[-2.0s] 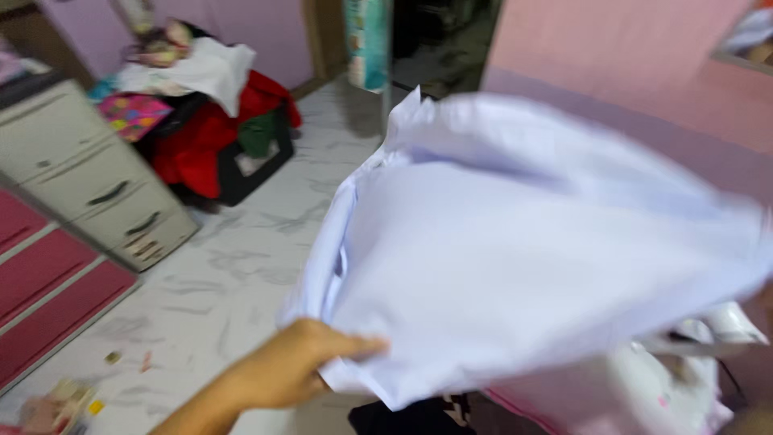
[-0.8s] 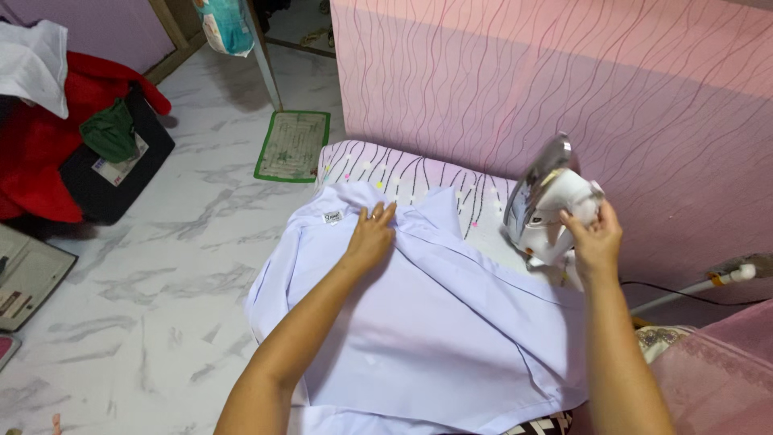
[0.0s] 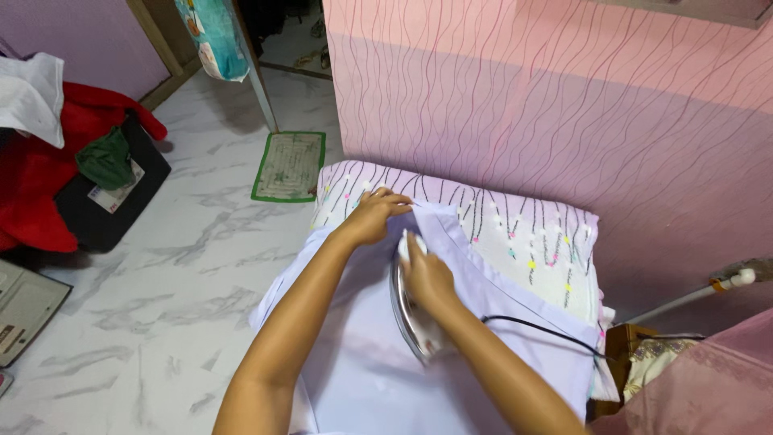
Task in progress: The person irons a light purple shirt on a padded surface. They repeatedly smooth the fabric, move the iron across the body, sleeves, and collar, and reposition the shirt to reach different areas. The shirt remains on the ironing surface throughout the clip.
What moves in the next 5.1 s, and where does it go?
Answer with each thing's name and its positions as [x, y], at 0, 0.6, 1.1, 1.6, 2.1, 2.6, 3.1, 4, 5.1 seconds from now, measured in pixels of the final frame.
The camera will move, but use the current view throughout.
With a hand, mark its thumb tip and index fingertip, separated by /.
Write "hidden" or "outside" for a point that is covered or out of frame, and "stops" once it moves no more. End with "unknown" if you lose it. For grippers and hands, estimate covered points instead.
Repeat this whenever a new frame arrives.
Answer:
light purple shirt: [405, 338] [396, 334] [384, 336] [382, 337] [383, 331] [386, 329] [385, 327] [395, 325] [416, 323]
white and chrome clothes iron: [419, 300] [408, 274] [407, 308] [392, 273] [422, 328] [415, 283] [412, 298] [545, 325] [575, 222]
left hand: [379, 224]/[411, 211] [275, 291]/[277, 266] [263, 335]/[260, 335] [260, 346]/[267, 343] [264, 347]/[272, 341] [259, 352]/[269, 351] [266, 344]/[271, 339] [327, 332]/[313, 313] [381, 372]/[384, 358]
right hand: [403, 261]/[413, 233] [395, 226]/[399, 198] [397, 266]/[414, 234] [388, 224]/[410, 201] [408, 288]/[423, 253] [404, 239]/[420, 210] [399, 257]/[410, 228] [530, 301]/[545, 260] [581, 245]/[637, 232]

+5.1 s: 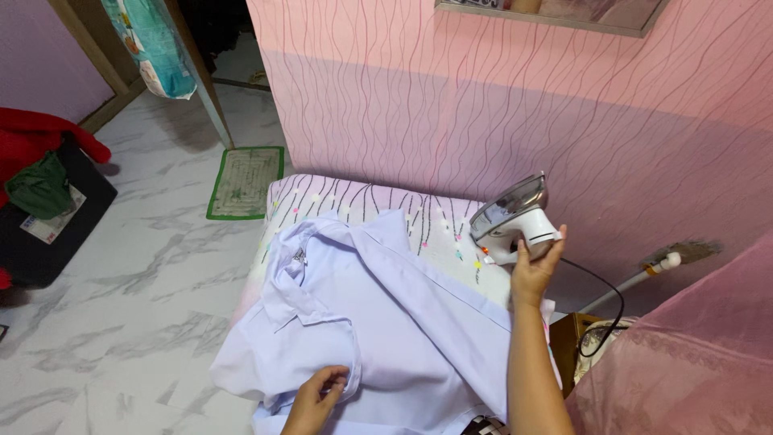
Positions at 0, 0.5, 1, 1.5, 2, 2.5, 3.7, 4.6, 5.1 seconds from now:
light purple shirt: [374, 332] [362, 330] [380, 340] [367, 342] outside outside [349, 358] [366, 355] [344, 349]
left hand: [341, 386]/[345, 372] [322, 393]/[326, 382] [291, 397]/[288, 383] [237, 386]/[251, 373] outside outside [397, 291]/[389, 278] [399, 274]/[400, 252] [429, 320]/[430, 284]
right hand: [520, 243]/[566, 227] [510, 246]/[567, 233] [352, 304]/[327, 285] [303, 289]/[286, 273] [44, 363]/[31, 360] outside [440, 291]/[449, 277] [445, 268]/[446, 266] [432, 293]/[447, 268]

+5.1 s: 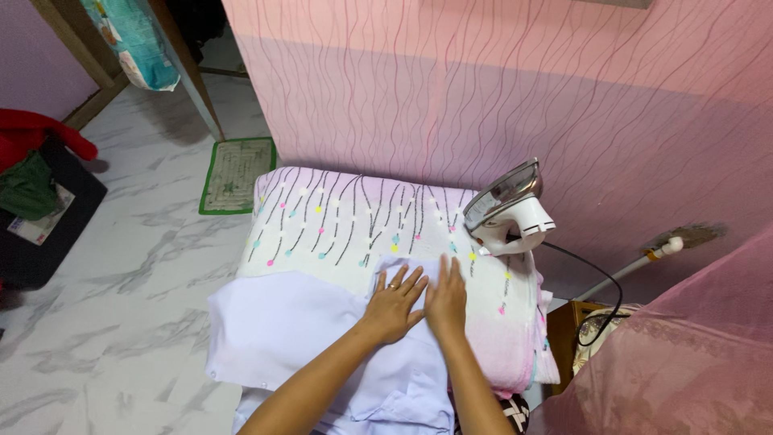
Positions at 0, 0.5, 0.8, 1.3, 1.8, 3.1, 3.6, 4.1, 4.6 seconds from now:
light purple shirt: [338, 344] [338, 341] [353, 347] [349, 354] [341, 354] [347, 373] [341, 374] [342, 373] [342, 357]
white and chrome clothes iron: [508, 211] [508, 211] [510, 219] [416, 287] [434, 310] [391, 296] [454, 331] [396, 310] [457, 333]
left hand: [424, 313]/[424, 277] [420, 314]/[422, 278] [367, 270]/[366, 260] [341, 315]/[336, 313] [333, 326]/[320, 326] [328, 323]/[318, 322] [328, 321]/[313, 322] [323, 316]/[310, 320] [322, 315]/[316, 317]
right hand: [427, 285]/[442, 260] [505, 257]/[558, 238] [509, 213]/[536, 182] [386, 258]/[393, 233] [402, 285]/[404, 255] [363, 286]/[362, 257] [429, 321]/[425, 292] [363, 290]/[363, 262] [429, 322]/[423, 289]

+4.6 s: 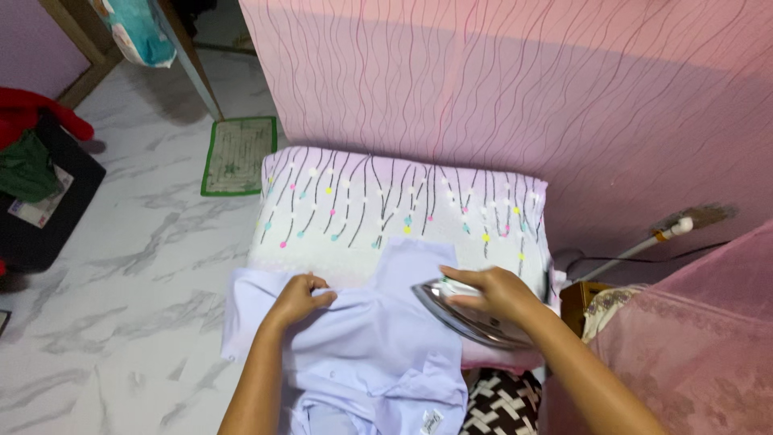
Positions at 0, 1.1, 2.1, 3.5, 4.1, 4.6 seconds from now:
light purple shirt: [356, 338] [361, 340] [364, 333] outside [288, 242] [327, 264]
white and chrome clothes iron: [473, 314] [503, 244] [501, 195] stops
left hand: [335, 297]/[329, 299] [337, 295]/[326, 305] [393, 279]/[379, 272] outside [343, 339]/[359, 318] [365, 368]/[381, 340]
right hand: [446, 304]/[439, 271] [487, 209]/[506, 193] [567, 203]/[542, 195] [169, 31]/[156, 29] [467, 276]/[455, 265] [476, 329]/[466, 314]

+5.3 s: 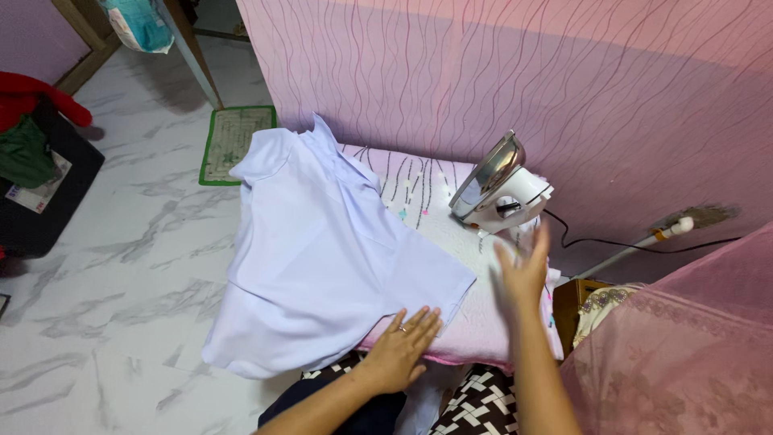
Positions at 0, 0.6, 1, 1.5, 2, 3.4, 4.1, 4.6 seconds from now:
white and chrome clothes iron: [500, 187] [468, 279] [428, 287] [414, 313] [404, 307] [464, 329] [502, 199] [498, 202]
left hand: [423, 368]/[441, 322] [361, 351]/[359, 322] [344, 336]/[348, 312] [333, 332]/[344, 312] [330, 330]/[342, 309] [326, 332]/[338, 314] [325, 333]/[336, 314] [331, 329]/[341, 309]
right hand: [498, 252]/[540, 234] [456, 246]/[468, 206] [424, 237]/[443, 210] [409, 267]/[430, 236] [394, 262]/[415, 226] [451, 287]/[477, 256] [508, 184]/[539, 164] [510, 226]/[532, 204]

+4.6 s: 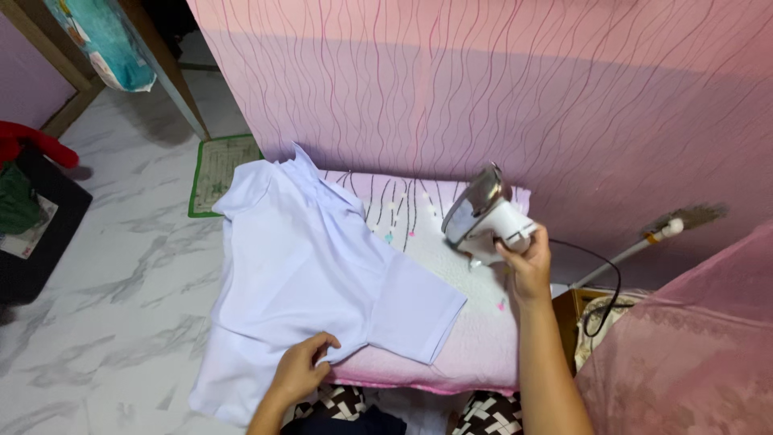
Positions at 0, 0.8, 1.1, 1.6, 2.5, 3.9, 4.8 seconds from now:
light purple shirt: [302, 278] [323, 288] [294, 305] [112, 424] outside [399, 359] [405, 356]
left hand: [326, 365]/[335, 343] [352, 215]/[345, 212] [265, 224]/[249, 230] outside outside [322, 258]/[314, 265] [331, 268]/[319, 279]
right hand: [500, 245]/[520, 222] [497, 248]/[553, 212] [545, 279]/[582, 271] [201, 379]/[200, 322] [90, 394]/[101, 386] [509, 280]/[515, 285] [507, 197]/[506, 201]

